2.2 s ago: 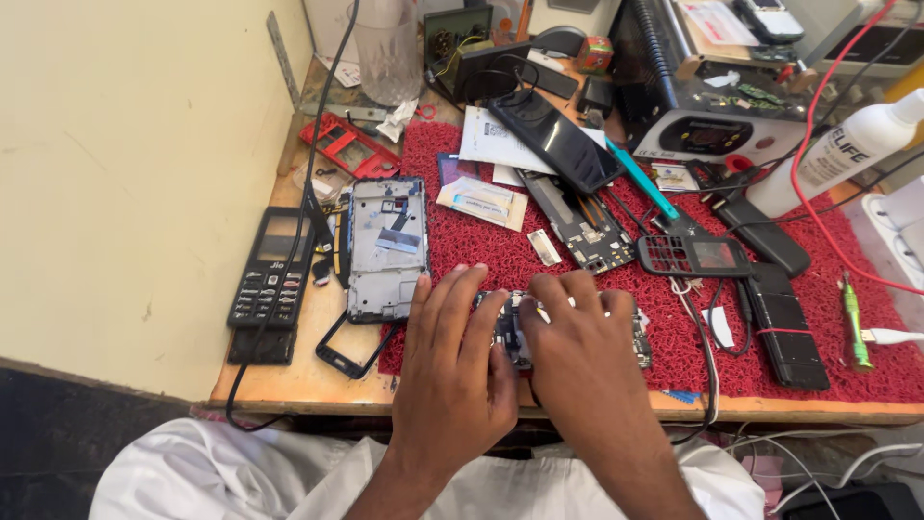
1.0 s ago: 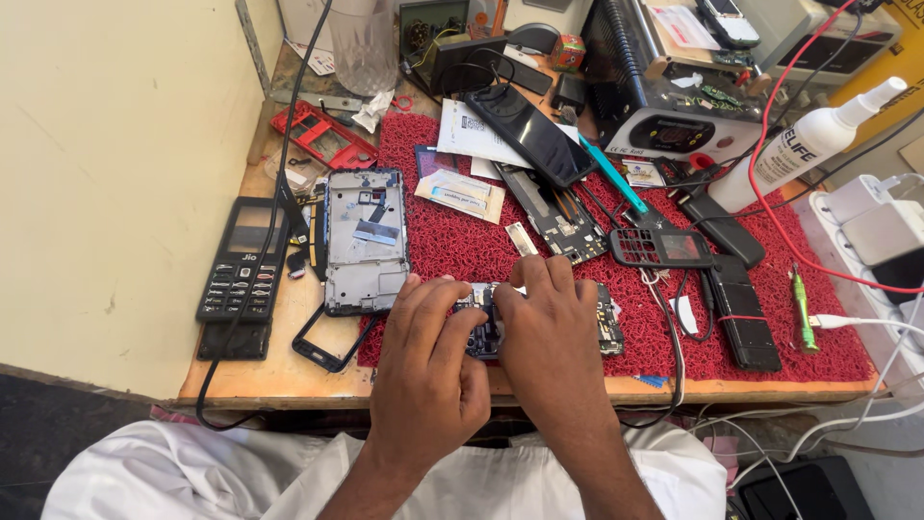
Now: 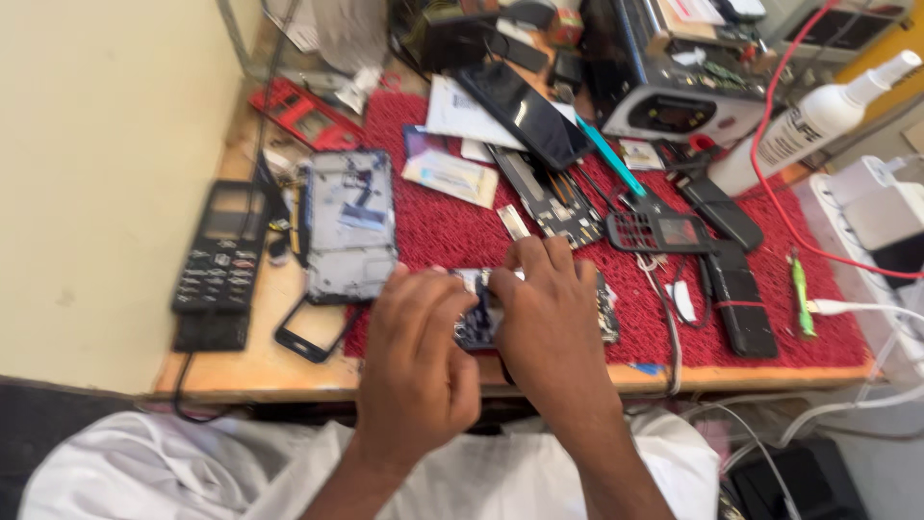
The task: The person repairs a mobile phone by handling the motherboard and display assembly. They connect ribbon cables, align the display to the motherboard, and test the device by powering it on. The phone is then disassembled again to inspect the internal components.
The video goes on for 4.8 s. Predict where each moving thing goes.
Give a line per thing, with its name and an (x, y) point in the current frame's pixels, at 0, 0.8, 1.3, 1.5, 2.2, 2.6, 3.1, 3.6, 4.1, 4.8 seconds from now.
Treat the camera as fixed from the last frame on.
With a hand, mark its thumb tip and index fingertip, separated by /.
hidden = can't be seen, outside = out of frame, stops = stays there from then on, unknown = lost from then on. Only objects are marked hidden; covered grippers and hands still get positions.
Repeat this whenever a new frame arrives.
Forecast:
left hand: (451, 345)/(463, 298) (434, 337)/(435, 286) (431, 329)/(439, 273) (432, 329)/(440, 271) (433, 331)/(441, 272) (433, 332)/(441, 274) (433, 333)/(440, 275) (433, 332)/(443, 275) (441, 333)/(451, 275) (441, 334)/(451, 275)
right hand: (506, 300)/(493, 289) (517, 304)/(495, 285) (502, 295)/(495, 286) (504, 296)/(496, 288) (502, 296)/(495, 287) (498, 295)/(493, 285) (496, 297)/(493, 288) (499, 297)/(494, 288) (508, 297)/(495, 282) (479, 309)/(489, 293)

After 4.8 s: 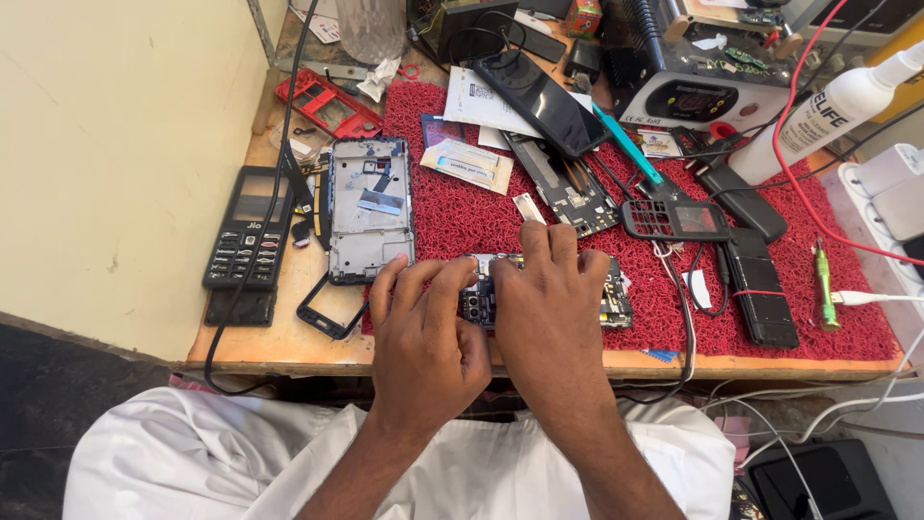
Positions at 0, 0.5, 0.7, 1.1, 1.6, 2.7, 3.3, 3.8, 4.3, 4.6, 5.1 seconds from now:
right hand: (495, 297)/(505, 281) (493, 298)/(506, 278) (493, 297)/(505, 280) (495, 292)/(505, 279) (493, 296)/(503, 280) (496, 298)/(504, 282) (494, 294)/(504, 278) (494, 293)/(502, 278) (493, 292)/(500, 278) (502, 287)/(504, 274) (513, 284)/(505, 271)

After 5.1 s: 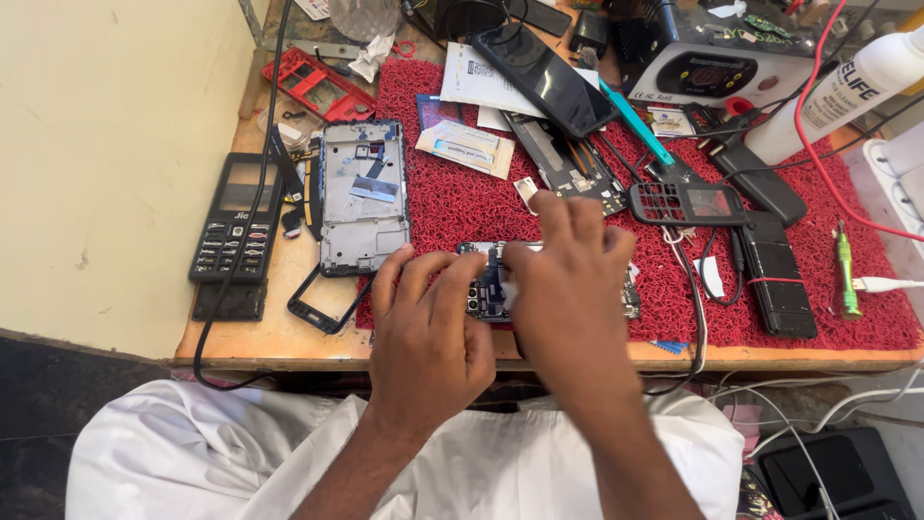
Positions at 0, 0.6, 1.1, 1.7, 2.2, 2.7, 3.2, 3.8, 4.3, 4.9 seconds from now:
left hand: (460, 315)/(475, 257) (459, 310)/(472, 249) (477, 307)/(483, 236) (522, 308)/(478, 218) (529, 306)/(455, 221) (506, 306)/(425, 227) (505, 292)/(481, 230) (493, 299)/(487, 252) stops
right hand: (516, 272)/(508, 258) (501, 270)/(504, 258) (561, 271)/(524, 244) (578, 282)/(532, 255) (591, 256)/(578, 218) (739, 249)/(763, 176) (561, 287)/(539, 264) (534, 285)/(522, 259) (548, 270)/(524, 253) (562, 264)/(545, 247)

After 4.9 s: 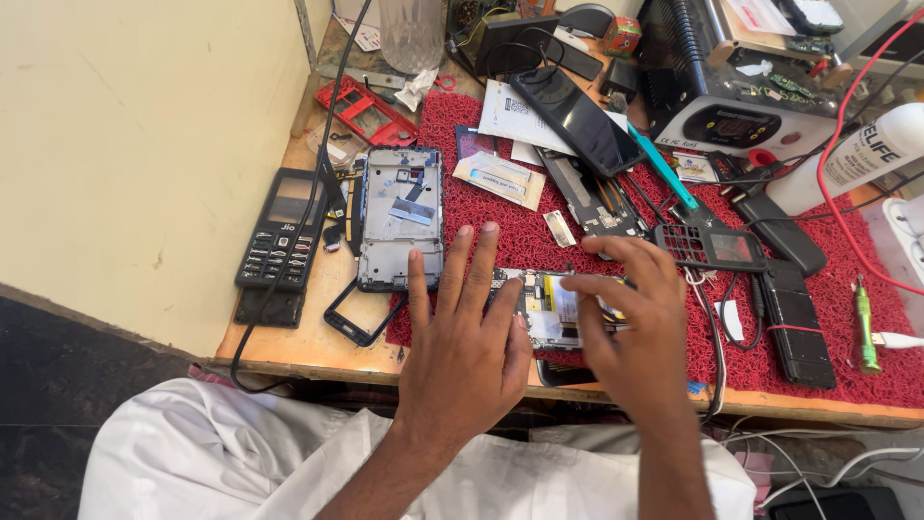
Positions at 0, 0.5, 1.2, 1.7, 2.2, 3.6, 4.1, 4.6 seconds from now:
left hand: (518, 327)/(510, 281) (539, 328)/(528, 280) (550, 329)/(531, 281) (549, 329)/(526, 276) (547, 327)/(520, 274) (513, 326)/(501, 301) (515, 334)/(506, 309) (533, 361)/(530, 333)
right hand: (582, 298)/(567, 281) (574, 295)/(579, 282) (605, 285)/(611, 261) (624, 279)/(627, 257) (619, 282)/(620, 259) (613, 329)/(595, 311) (566, 315)/(553, 288) (565, 311)/(562, 292)

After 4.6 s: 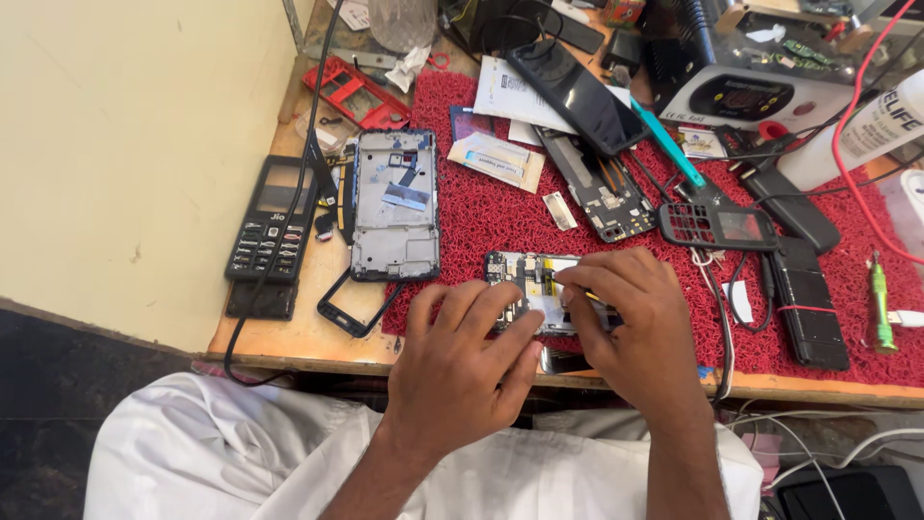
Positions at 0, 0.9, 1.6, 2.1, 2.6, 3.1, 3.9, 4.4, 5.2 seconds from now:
left hand: (536, 347)/(532, 318) (544, 358)/(539, 313) (545, 363)/(539, 321) (544, 363)/(541, 320) (547, 369)/(544, 319) (537, 369)/(535, 330) (528, 360)/(525, 320) (528, 361)/(526, 321) (523, 355)/(525, 320)
right hand: (568, 295)/(564, 275) (563, 301)/(549, 264) (553, 315)/(554, 270) (548, 315)/(551, 267) (564, 311)/(557, 273) (553, 301)/(547, 274) (547, 295)/(536, 280) (548, 302)/(538, 281) (558, 296)/(538, 275)

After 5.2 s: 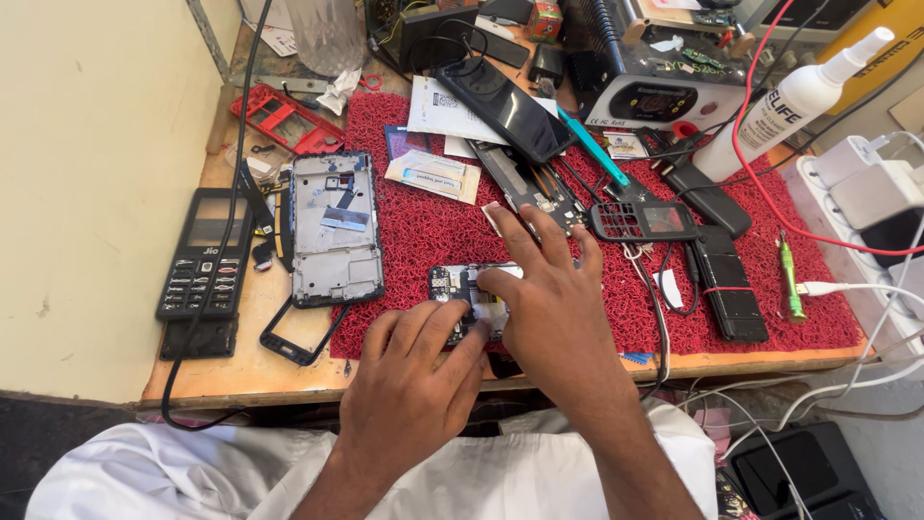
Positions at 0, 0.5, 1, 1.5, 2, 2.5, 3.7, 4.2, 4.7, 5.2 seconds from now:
black phone back cover with copper ribbon: (527, 185) (527, 185) (518, 182) (529, 177) (525, 178) (525, 161) (455, 224) (412, 218) (451, 234) (385, 246)
left hand: (478, 362)/(476, 327) (478, 361)/(475, 324) (471, 349)/(462, 303) (469, 330)/(455, 288) (464, 285)/(449, 253) (487, 233)/(469, 173) (455, 243)/(444, 206) (451, 265)/(409, 218) (495, 289)/(442, 242) (433, 298)/(374, 246)
right hand: (507, 301)/(486, 282) (712, 289)/(707, 235) (512, 245)/(530, 197) (549, 227)/(558, 219) (539, 232)/(552, 221) (582, 164)/(595, 163) (597, 306)/(589, 272) (590, 313)/(583, 264) (592, 314)/(603, 257) (546, 337)/(558, 227)

